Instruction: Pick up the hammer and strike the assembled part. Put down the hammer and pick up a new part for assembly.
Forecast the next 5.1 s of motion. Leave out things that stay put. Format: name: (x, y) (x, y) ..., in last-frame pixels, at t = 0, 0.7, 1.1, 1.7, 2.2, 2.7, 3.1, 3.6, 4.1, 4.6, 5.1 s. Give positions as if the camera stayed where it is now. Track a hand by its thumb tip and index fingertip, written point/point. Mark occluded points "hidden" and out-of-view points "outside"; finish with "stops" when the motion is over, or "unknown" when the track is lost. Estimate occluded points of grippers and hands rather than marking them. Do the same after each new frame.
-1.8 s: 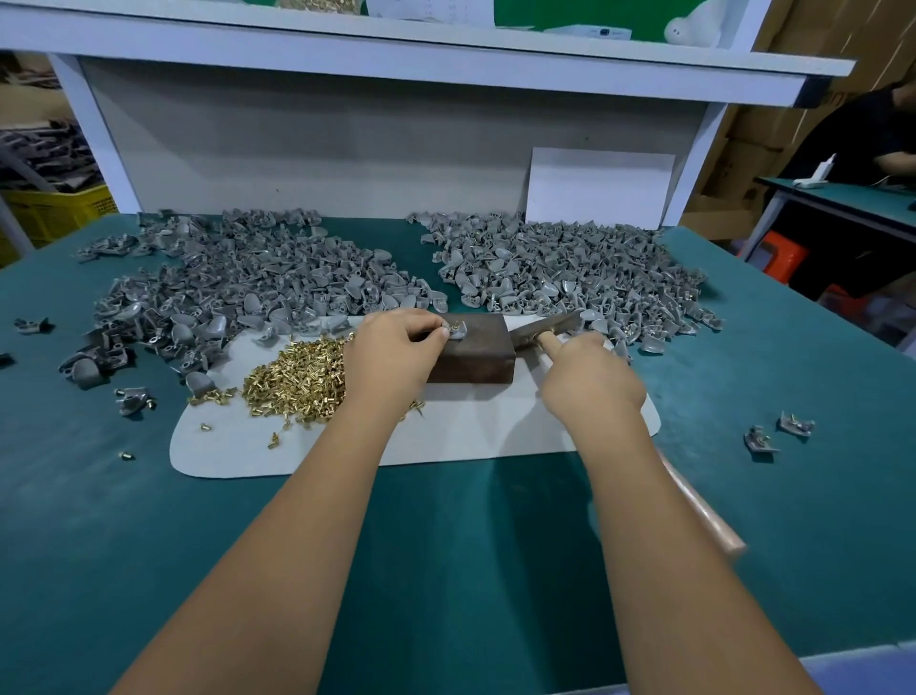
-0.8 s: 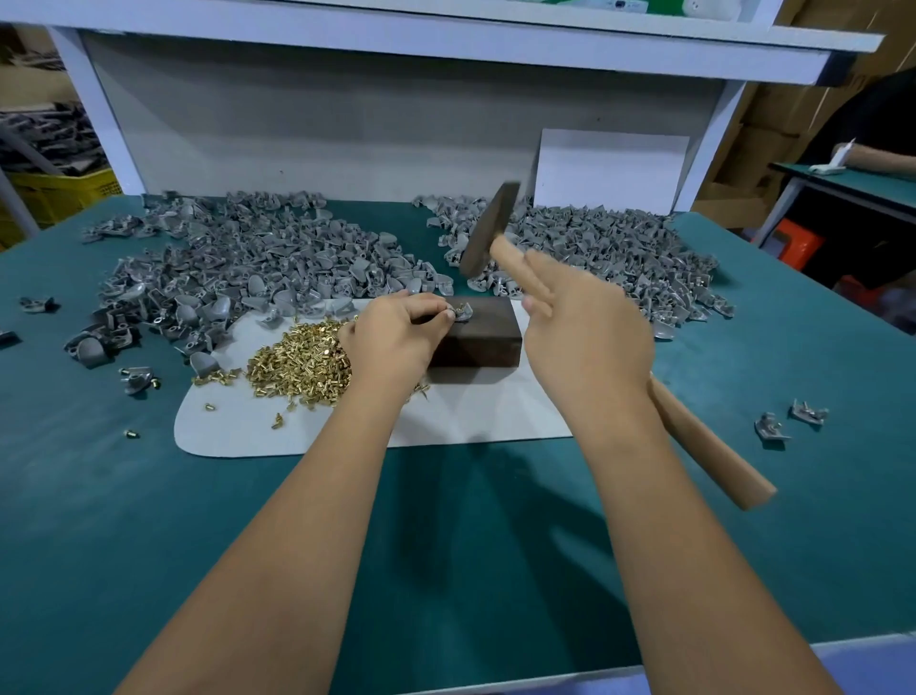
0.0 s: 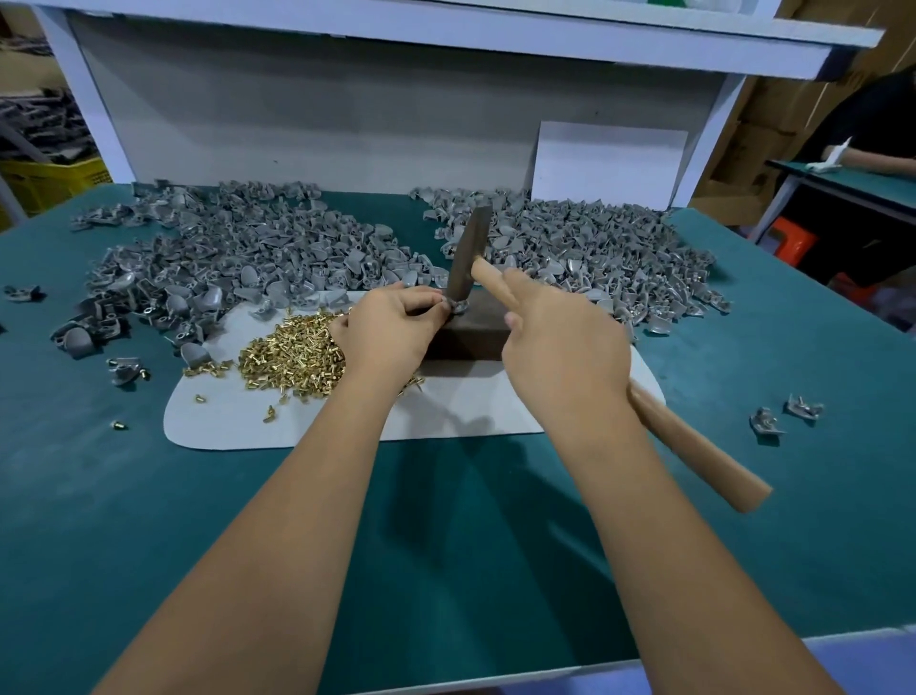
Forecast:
wooden-handled hammer: (584, 358) (596, 345) (598, 313) (613, 389) (601, 407) stops
small grey plastic part: (457, 305) (455, 307) (457, 301) (454, 305) (465, 301) (491, 293) hidden hidden hidden hidden hidden
small grey plastic part: hidden hidden hidden hidden hidden hidden hidden hidden hidden (332, 277) (436, 277)
left hand: (443, 294)/(446, 292) (444, 294)/(456, 287) (442, 291)/(448, 290) (441, 297)/(454, 296) (452, 298)/(459, 290) (455, 301)/(463, 286) (399, 291)/(409, 282) (364, 297)/(383, 275) (266, 323)/(288, 296) (320, 283)/(332, 266) (421, 275)/(439, 272)
right hand: (523, 306)/(500, 258) (526, 300)/(509, 256) (560, 251)/(560, 248) (560, 324)/(571, 341) (533, 286)/(528, 298) (504, 294)/(494, 293) (572, 272)/(600, 252) (408, 310)/(396, 292) (324, 379)/(328, 346) (344, 359)/(346, 358) (496, 274)/(488, 273)

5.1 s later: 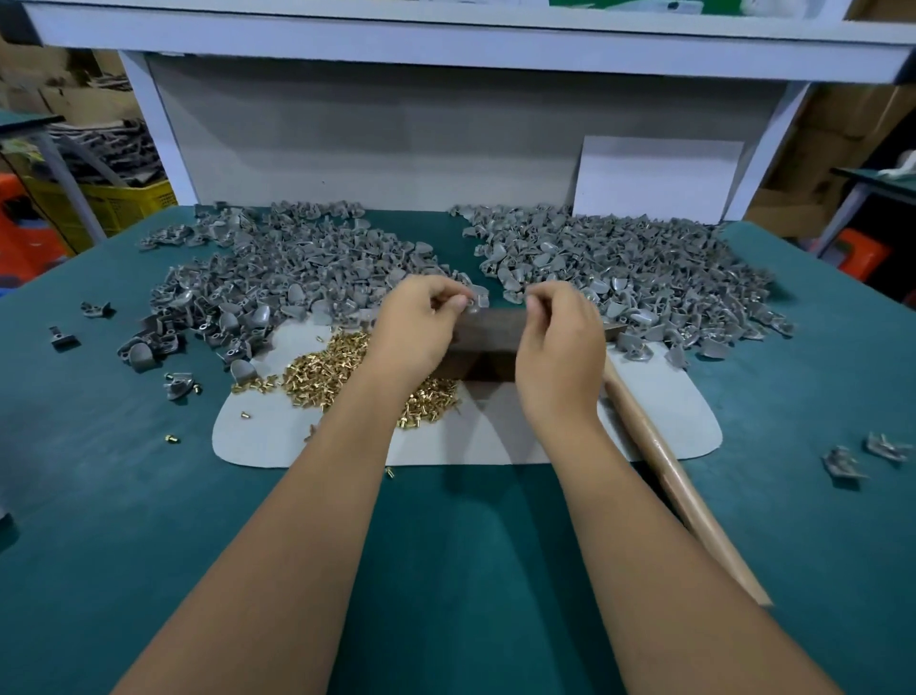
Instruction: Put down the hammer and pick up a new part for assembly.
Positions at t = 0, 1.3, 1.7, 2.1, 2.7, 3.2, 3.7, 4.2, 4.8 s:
small grey plastic part: (475, 298) (491, 325) (491, 324) (495, 327) (492, 326) (489, 326) (490, 325) (496, 323) (497, 327)
left hand: (459, 296)/(478, 293) (480, 319)/(486, 318) stops
right hand: (537, 296)/(529, 295) (500, 310)/(493, 317) (500, 309)/(493, 316) (538, 297)/(512, 307) (495, 315)/(491, 318) (497, 320)/(492, 326) (500, 315)/(493, 325) (534, 311)/(511, 296) (582, 312)/(566, 292)

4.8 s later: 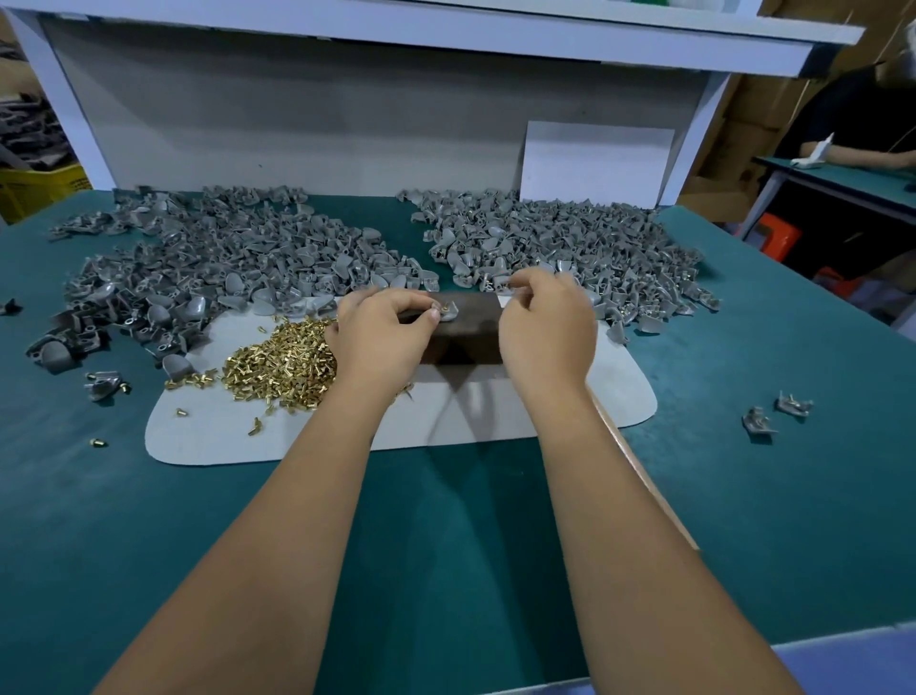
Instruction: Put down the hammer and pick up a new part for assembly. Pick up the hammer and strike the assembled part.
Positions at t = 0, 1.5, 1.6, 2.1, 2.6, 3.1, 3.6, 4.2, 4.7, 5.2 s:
wooden-handled hammer: (607, 418) (589, 337) (593, 331) (572, 344) (571, 340) (568, 356) (570, 340) (567, 366) (573, 369) (572, 374)
right hand: (528, 293)/(512, 274) (512, 290)/(513, 274) (516, 279)/(515, 253) (506, 286)/(496, 232) (510, 291)/(492, 233) (497, 310)/(472, 258) (501, 285)/(482, 226) (500, 318)/(462, 258) (548, 307)/(543, 308) (546, 316)/(547, 316)

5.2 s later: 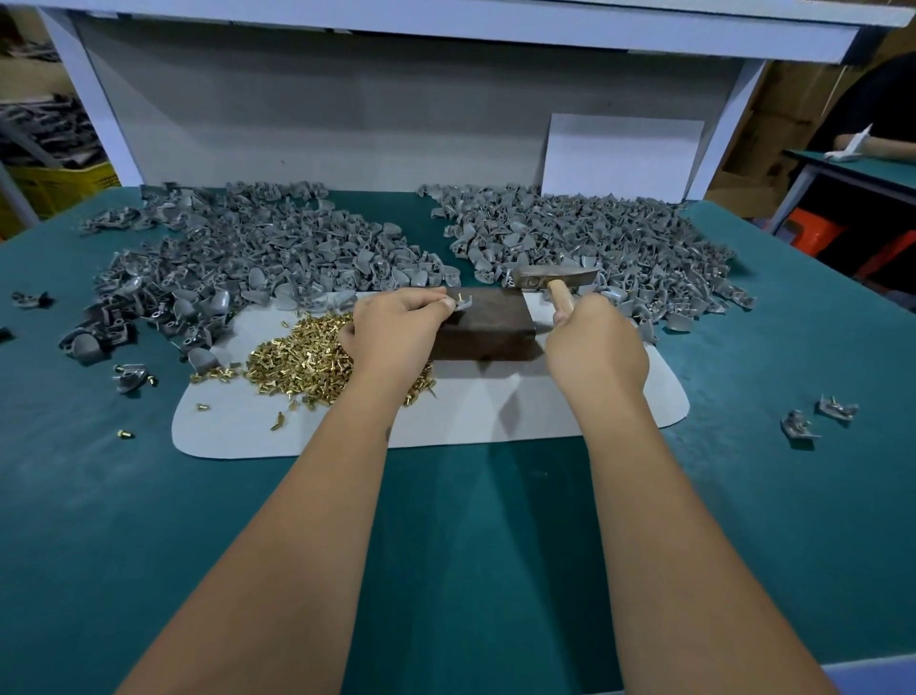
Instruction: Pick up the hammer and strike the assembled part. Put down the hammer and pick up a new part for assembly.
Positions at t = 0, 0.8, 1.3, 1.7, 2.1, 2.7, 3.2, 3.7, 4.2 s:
wooden-handled hammer: (604, 373) (614, 394) (621, 408) stops
right hand: (573, 312)/(573, 312) (522, 280)/(516, 290) (465, 295)/(460, 303) (472, 298)/(465, 304) (469, 297)/(461, 303) (486, 287)/(468, 294) (531, 285)/(517, 277) (472, 290)/(473, 303) (482, 293)/(478, 307)

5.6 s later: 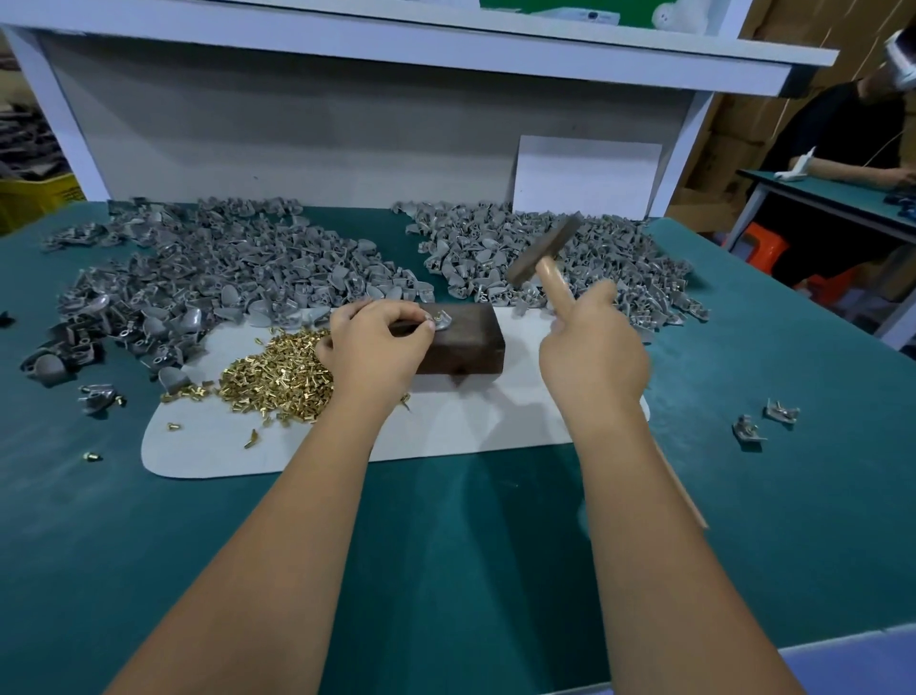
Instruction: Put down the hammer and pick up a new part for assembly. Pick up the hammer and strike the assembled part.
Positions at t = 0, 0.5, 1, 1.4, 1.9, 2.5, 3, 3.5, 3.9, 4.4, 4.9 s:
wooden-handled hammer: (604, 365) (586, 338) (564, 360) (570, 373) (572, 344) (579, 384) (586, 412) stops
small grey plastic part: (441, 321) (441, 322) (442, 321) (441, 323) (441, 319) (441, 300) (448, 302) hidden hidden hidden hidden
left hand: (428, 315)/(430, 322) (427, 312)/(431, 320) (427, 313)/(431, 314) (431, 311)/(435, 321) (430, 311)/(434, 317) (428, 297)/(440, 317) (438, 296)/(447, 306) (398, 281)/(414, 280) (292, 322)/(318, 278) (344, 333)/(368, 317) (354, 304)/(357, 284)
right hand: (574, 322)/(591, 307) (523, 297)/(497, 233) (508, 318)/(479, 252) (515, 328)/(476, 260) (523, 296)/(503, 224) (559, 337)/(561, 330) (524, 311)/(525, 317) (564, 266)/(582, 251) (401, 290)/(396, 260) (349, 381)/(356, 380) (362, 391)/(359, 392)

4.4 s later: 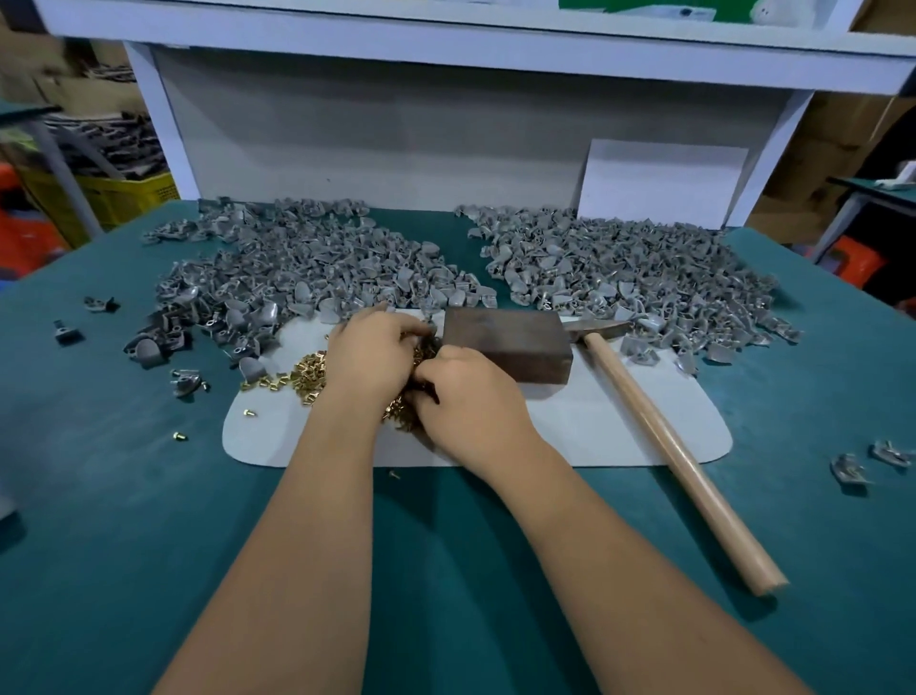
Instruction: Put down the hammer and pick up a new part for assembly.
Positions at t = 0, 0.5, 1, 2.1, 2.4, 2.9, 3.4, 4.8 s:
small grey plastic part: hidden (430, 301) (449, 301) (495, 333) (501, 330) (496, 331) (489, 332) (496, 326)
left hand: (408, 335)/(431, 320) (420, 307)/(427, 287) (440, 314)/(435, 297) (482, 332)/(503, 305) (496, 313)/(507, 298) (494, 312)/(506, 314) (477, 307)/(488, 291) (494, 307)/(503, 314)
right hand: (414, 383)/(419, 382) (425, 394)/(421, 394) (450, 357)/(444, 350) (529, 322)/(523, 298) (523, 312)/(524, 285) (507, 313)/(499, 300) (519, 321)/(508, 319) (508, 317)/(499, 286)

